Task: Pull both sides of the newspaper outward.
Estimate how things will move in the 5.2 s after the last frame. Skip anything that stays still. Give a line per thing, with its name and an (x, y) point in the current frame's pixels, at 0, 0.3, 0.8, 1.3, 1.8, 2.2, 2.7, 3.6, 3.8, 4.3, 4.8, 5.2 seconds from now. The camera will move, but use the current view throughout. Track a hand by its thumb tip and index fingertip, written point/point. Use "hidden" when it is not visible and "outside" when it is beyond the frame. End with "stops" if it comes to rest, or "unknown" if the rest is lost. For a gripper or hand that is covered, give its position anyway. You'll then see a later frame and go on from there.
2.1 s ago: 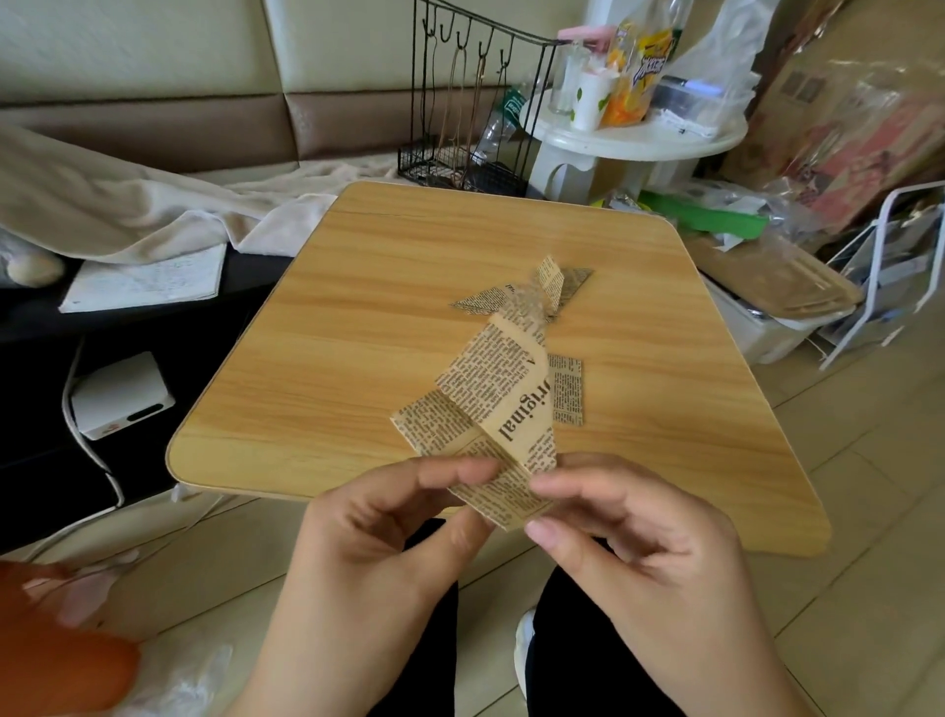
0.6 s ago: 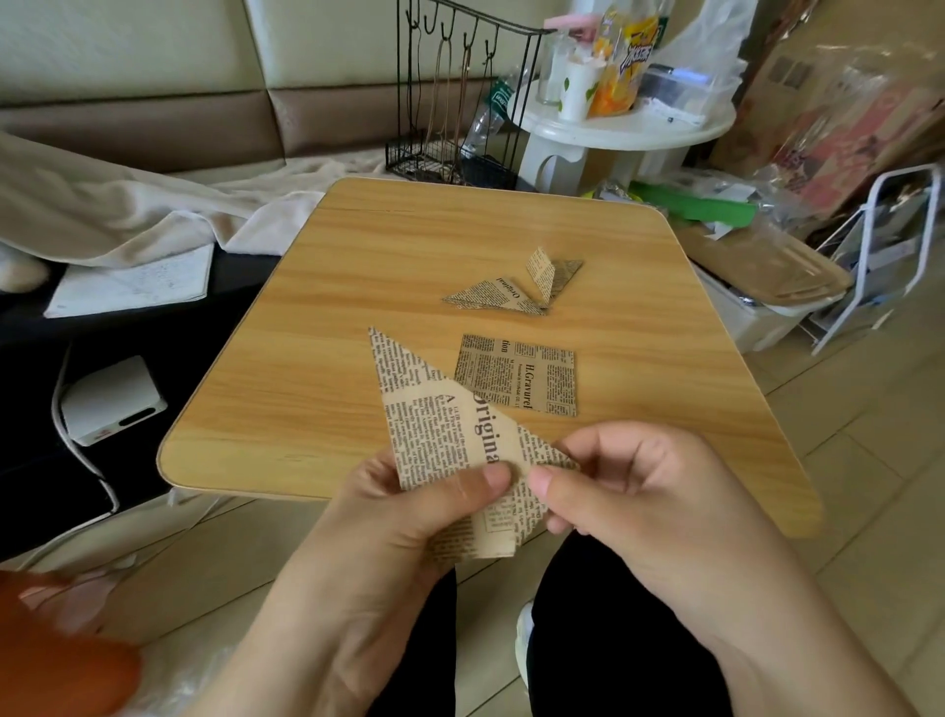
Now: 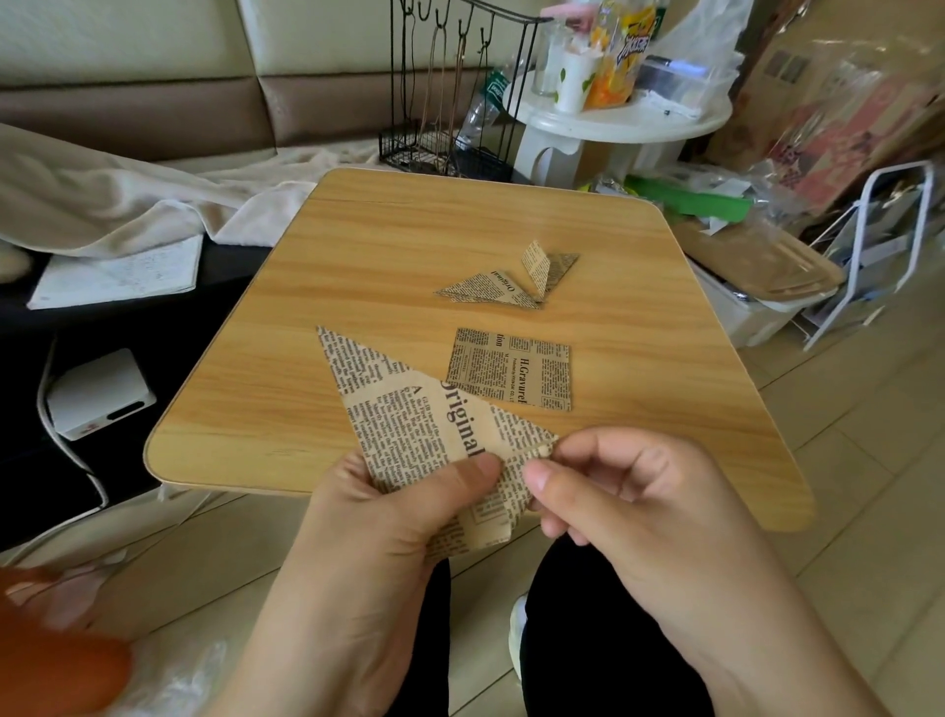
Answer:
newspaper-print paper with "Original" text: (433, 446) (422, 453) (423, 461) (417, 457) (426, 448) (429, 429) (438, 416) (437, 423) (438, 425) (432, 435) stops
left hand: (513, 480)/(526, 433) (523, 494)/(526, 444) (523, 498)/(522, 448) (510, 503)/(518, 449) (478, 501)/(476, 455) (466, 480)/(460, 434) (459, 474)/(467, 466) (457, 477)/(448, 475) (454, 478)/(449, 474) (422, 471)/(418, 480) stops
right hand: (506, 460)/(518, 487) (510, 452)/(521, 483) (527, 482)/(546, 503) (515, 480)/(527, 523) (492, 477)/(501, 507) (474, 469)/(489, 501) (466, 451)/(485, 479) (462, 465)/(462, 472) (448, 475)/(460, 474) (438, 473)/(466, 475) (468, 477)/(485, 477) (468, 477)/(465, 467)

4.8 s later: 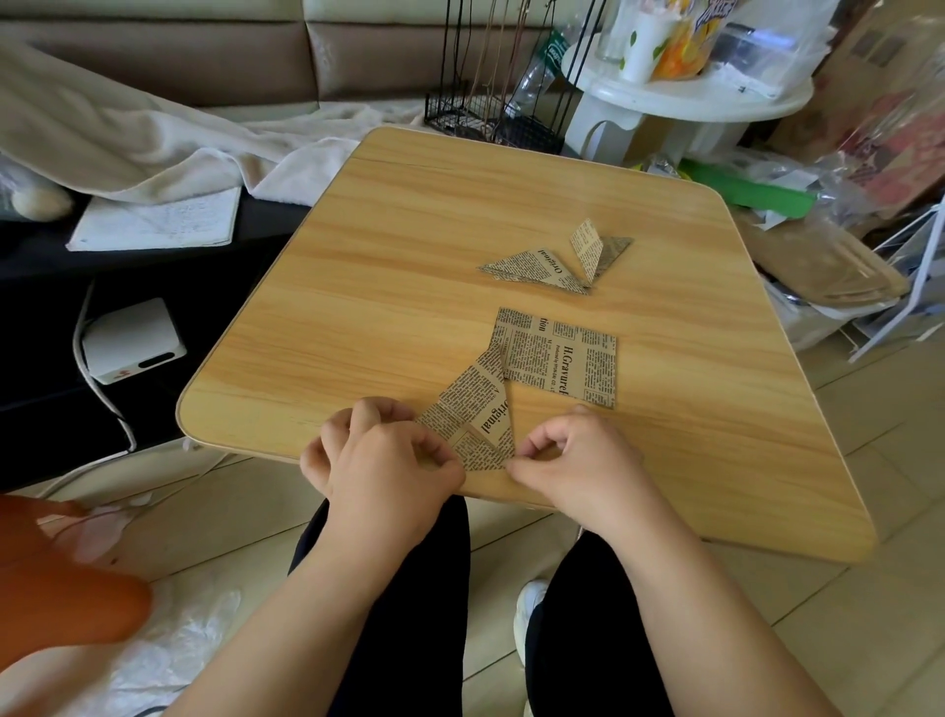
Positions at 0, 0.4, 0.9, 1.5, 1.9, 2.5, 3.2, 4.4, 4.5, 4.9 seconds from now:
newspaper-print paper with "Original" text: (471, 421) (472, 421) (470, 453) (482, 449) (485, 439) (481, 444) (491, 449) (499, 431) stops
left hand: (452, 450)/(449, 464) (452, 454)/(448, 459) (392, 486)/(436, 452) (471, 444)/(442, 445) (472, 460)/(491, 454) (478, 458)/(473, 463) (478, 473)/(476, 470) (489, 431)/(484, 431) (464, 426)/(461, 433) (431, 420)/(422, 424)
right hand: (502, 465)/(521, 468) (503, 466)/(501, 456) (510, 504)/(499, 475) (521, 477)/(542, 488) (533, 497)/(508, 459) (526, 476)/(523, 473) (557, 478)/(573, 489) (506, 450)/(526, 451) (521, 448)/(538, 456) (569, 451)/(579, 452)

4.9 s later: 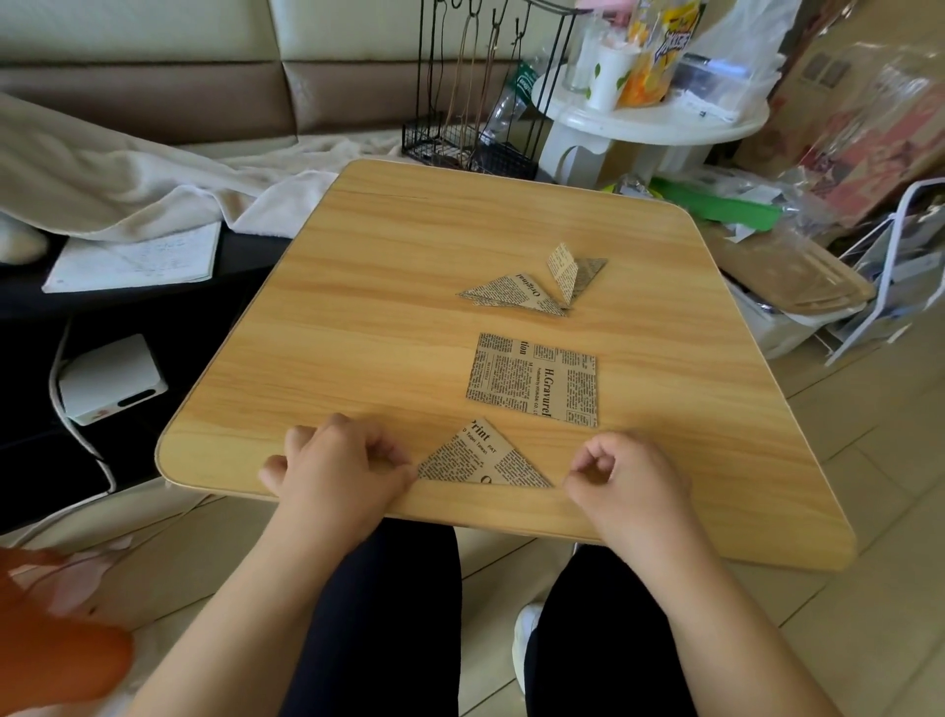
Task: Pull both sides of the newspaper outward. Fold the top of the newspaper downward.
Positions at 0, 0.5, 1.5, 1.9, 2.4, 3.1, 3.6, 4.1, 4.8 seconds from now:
newspaper-print paper with "Original" text: (483, 460) (481, 455) (521, 293) stops
newspaper-print paper with "H.Gravurel" text: (534, 378) (534, 378) (532, 390) (530, 397) (526, 435) (545, 499) (607, 527) (642, 527) (645, 446)
left hand: (416, 449)/(407, 454) (414, 450)/(398, 438) (447, 459)/(449, 426) (475, 481)/(497, 440) (496, 496)/(518, 426) (498, 570)/(520, 485) (459, 524)/(486, 449) (497, 551)/(488, 509) (537, 540)/(488, 515)
right hand: (555, 473)/(563, 475) (511, 466)/(523, 458) (548, 430)/(556, 425) (578, 442)/(573, 432) (614, 496)/(624, 433) (603, 559)/(599, 499) (618, 604)/(649, 549) (667, 619)/(701, 512) (672, 510)/(635, 448)

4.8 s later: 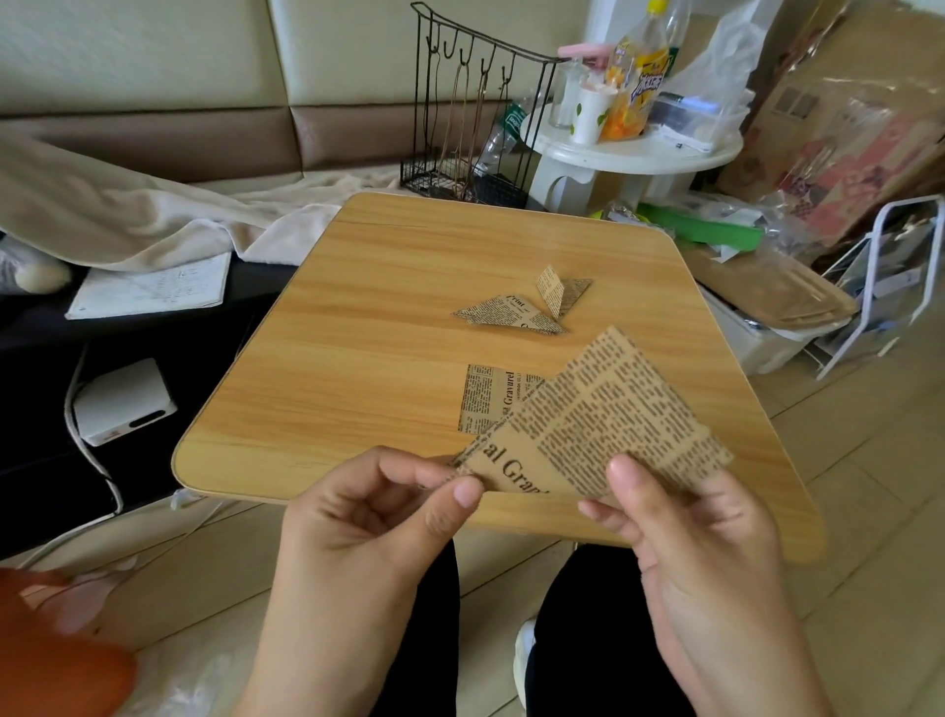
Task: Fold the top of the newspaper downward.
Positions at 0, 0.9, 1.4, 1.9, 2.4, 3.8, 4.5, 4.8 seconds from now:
newspaper-print paper with "H.Gravurel" text: (598, 429) (581, 438) (534, 427) (488, 416) (504, 463) (500, 475) (499, 480) (492, 488)
left hand: (507, 506)/(469, 493) (446, 410)/(531, 475) unknown
right hand: (616, 477)/(596, 436) (610, 448)/(588, 407) unknown

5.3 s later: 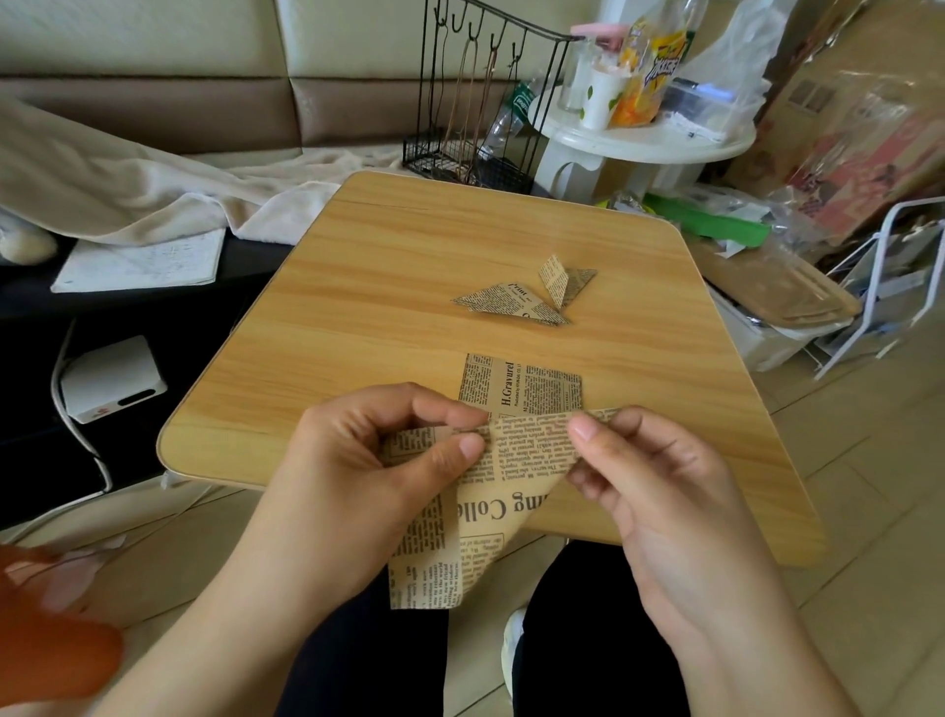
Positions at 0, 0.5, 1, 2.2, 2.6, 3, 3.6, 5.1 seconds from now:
newspaper-print paper with "H.Gravurel" text: (480, 485) (449, 480) (455, 437) (464, 434) (464, 434) (462, 443) (462, 447) (459, 469)
left hand: (491, 450)/(498, 418) (475, 446)/(485, 435) (451, 395)/(452, 376) (455, 447)/(452, 457) (463, 457)/(453, 455) (464, 468)/(456, 446) (471, 442)/(481, 389) (471, 445)/(475, 398)
right hand: (565, 431)/(571, 451) (505, 447)/(509, 465) (475, 423)/(495, 449) (487, 491)/(474, 469) (484, 439)/(502, 433) (483, 435)/(508, 439) (516, 434)/(535, 385) (553, 418)/(549, 455)

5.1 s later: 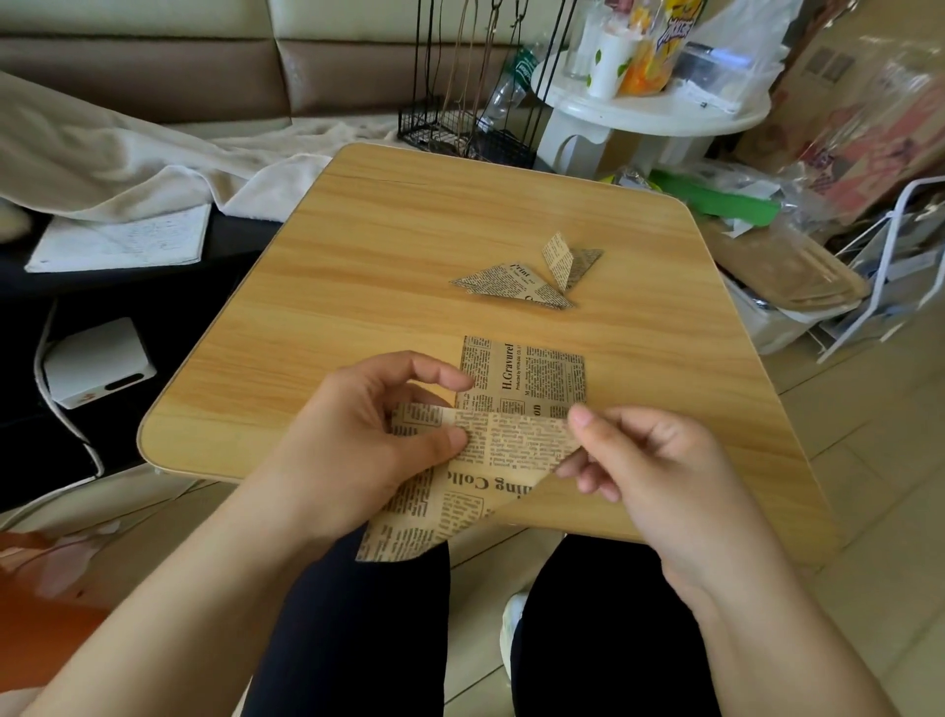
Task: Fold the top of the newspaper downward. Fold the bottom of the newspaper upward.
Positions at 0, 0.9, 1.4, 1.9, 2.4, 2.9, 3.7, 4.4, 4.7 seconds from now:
newspaper-print paper with "H.Gravurel" text: (459, 467) (468, 457) (461, 448) (465, 442) (475, 456) (471, 450) (481, 454) (454, 444) (443, 446)
left hand: (473, 442)/(477, 391) (464, 413)/(478, 348) (460, 427)/(459, 387) (457, 453)/(464, 461) (464, 467)/(460, 462) (471, 475)/(464, 461) (475, 479)/(465, 461) (440, 482)/(432, 443) (385, 466)/(378, 444)
right hand: (561, 412)/(557, 452) (474, 425)/(490, 450) (473, 425)/(490, 451) (484, 470)/(478, 471) (551, 489)/(534, 488) (461, 479)/(493, 489) (550, 472)/(566, 484) (488, 484)/(501, 488) (490, 485)/(501, 488)

